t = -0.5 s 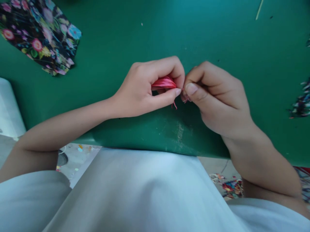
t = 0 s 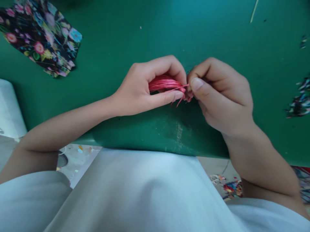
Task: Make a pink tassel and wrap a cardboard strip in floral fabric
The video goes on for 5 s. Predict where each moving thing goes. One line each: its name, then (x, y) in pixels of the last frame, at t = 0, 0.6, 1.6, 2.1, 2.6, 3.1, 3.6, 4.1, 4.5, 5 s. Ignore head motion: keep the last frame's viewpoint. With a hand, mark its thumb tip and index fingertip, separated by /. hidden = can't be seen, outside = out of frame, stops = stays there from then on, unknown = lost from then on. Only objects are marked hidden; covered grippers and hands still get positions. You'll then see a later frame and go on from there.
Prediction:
pink tassel: (167, 84) (168, 86) (168, 81) (165, 82) (163, 78) (162, 79) (163, 83) (166, 85) (170, 82) (170, 89)
left hand: (186, 94)/(179, 86) (195, 100)/(180, 86) (198, 87)/(179, 78) (195, 85)/(183, 84) (205, 77)/(179, 80) (203, 86)/(179, 80) (192, 99)/(178, 87) (191, 99)/(181, 79) (197, 89)/(181, 79) (195, 97)/(184, 83)
right hand: (188, 80)/(191, 93) (186, 77)/(188, 89) (190, 84)/(187, 88) (184, 85)/(183, 92) (183, 84)/(179, 89) (159, 13)/(150, 11) unknown

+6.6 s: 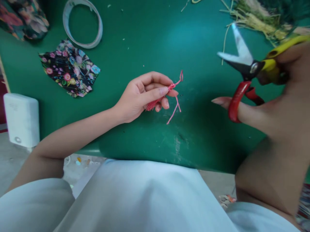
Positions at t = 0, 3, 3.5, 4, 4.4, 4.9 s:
pink tassel: (160, 97) (166, 97) (172, 104) (173, 110) (170, 112) (170, 111)
red and yellow handled scissors: (255, 70) (251, 71) (232, 95) (238, 99) (232, 101) (225, 112)
left hand: (179, 85)/(171, 87) (176, 95)/(173, 91) (184, 105)/(178, 100) (187, 110)/(176, 110) (180, 110)/(178, 105) (181, 109)/(175, 106)
right hand: (208, 105)/(245, 81) (216, 106)/(243, 85) (177, 106)/(198, 105) (177, 109)/(197, 105) (176, 110)/(196, 104) (170, 116)/(193, 110)

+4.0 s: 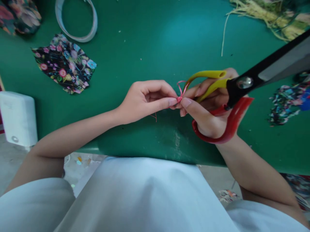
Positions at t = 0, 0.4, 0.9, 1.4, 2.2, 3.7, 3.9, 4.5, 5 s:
pink tassel: (172, 102) (170, 105) (170, 104) (170, 107) (170, 104) (166, 108) stops
red and yellow handled scissors: (240, 86) (234, 89) (226, 101) (240, 81) (233, 83) (229, 90) stops
left hand: (186, 102)/(176, 103) (180, 102)/(178, 98) (181, 101)/(174, 99) (181, 104)/(175, 102) (180, 107)/(179, 99) (181, 103)/(172, 99) stops
right hand: (176, 101)/(197, 96) (176, 103)/(196, 95) (169, 109)/(193, 101) (177, 106)/(196, 100) (171, 106)/(195, 98) (169, 107)/(197, 96) (170, 106)/(197, 96) (173, 106)/(208, 92) (174, 102)/(202, 95)

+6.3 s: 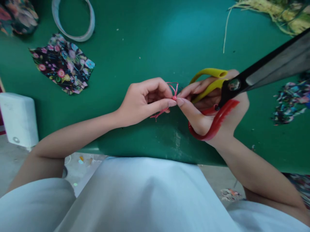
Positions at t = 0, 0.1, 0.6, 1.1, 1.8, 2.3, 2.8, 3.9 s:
pink tassel: (166, 108) (166, 108) (167, 108) (167, 108) (167, 108) (155, 82) (154, 97) (157, 97)
red and yellow handled scissors: (232, 88) (230, 88) (231, 85) (230, 88) (232, 86) (217, 82) (193, 93) (206, 87)
left hand: (181, 104)/(168, 102) (181, 103)/(168, 102) (183, 106)/(168, 100) (182, 106)/(168, 101) (186, 101)/(172, 98) (162, 56)/(163, 77) (172, 71)/(165, 90) (176, 71)/(168, 90)
right hand: (169, 104)/(196, 94) (171, 104)/(198, 95) (172, 106)/(195, 94) (171, 106)/(199, 90) (173, 106)/(200, 93) (176, 116)/(204, 84) (173, 109)/(197, 86) (185, 101)/(217, 94)

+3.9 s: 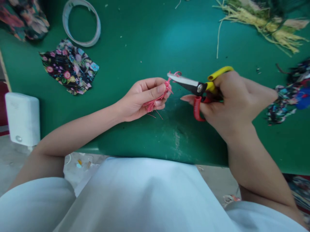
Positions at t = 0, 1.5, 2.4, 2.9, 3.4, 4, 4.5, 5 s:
pink tassel: (157, 97) (163, 114) (169, 94) (164, 99) (165, 100) (137, 63) (91, 75) (104, 89)
red and yellow handled scissors: (202, 88) (187, 94) (209, 112) (198, 111) (195, 113) (221, 71) (144, 72) (118, 63)
left hand: (174, 73)/(167, 90) (176, 93)/(168, 93) (167, 92)/(165, 100) (168, 95)/(164, 106) (168, 97)/(164, 107) (148, 47)/(140, 62) (103, 63)/(108, 70) (114, 76)/(119, 82)
right hand: (183, 101)/(212, 95) (187, 85)/(195, 88) (219, 129)/(208, 132) (207, 128)/(202, 133) (196, 130)/(203, 130) (198, 87)/(215, 88) (158, 76)/(153, 65) (129, 147)/(120, 122)

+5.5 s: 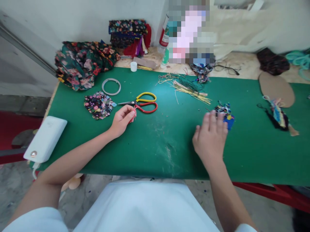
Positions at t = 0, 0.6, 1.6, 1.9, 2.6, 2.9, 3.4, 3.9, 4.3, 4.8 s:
pink tassel: (133, 115) (130, 112) (124, 100) (125, 99) (124, 99) stops
red and yellow handled scissors: (135, 103) (135, 103) (133, 87) stops
small black floral fabric piece: (100, 105) (100, 105) (100, 105) (100, 105) (100, 105) (100, 105) (96, 107) (127, 134) (142, 132) (145, 133)
brown cardboard strip: (145, 63) (145, 63) (145, 63) (144, 61) (147, 66) (154, 123) (159, 119) (159, 119) (162, 117) (162, 117)
left hand: (136, 110)/(134, 114) (134, 108)/(133, 111) (128, 100)/(128, 100) (127, 100)/(129, 99) (127, 103)/(128, 100) (118, 97)/(117, 93) (92, 97)/(90, 101) (140, 121)/(133, 123) (147, 119)/(142, 121) (152, 129)/(151, 115)
right hand: (197, 126)/(207, 110) (189, 125)/(203, 111) (145, 80)/(145, 83) (143, 65)/(144, 61) (143, 76)/(147, 64) (152, 127)/(149, 119) (158, 123)/(154, 115) (158, 122)/(154, 116) (152, 130)/(151, 128) (153, 128)/(154, 131)

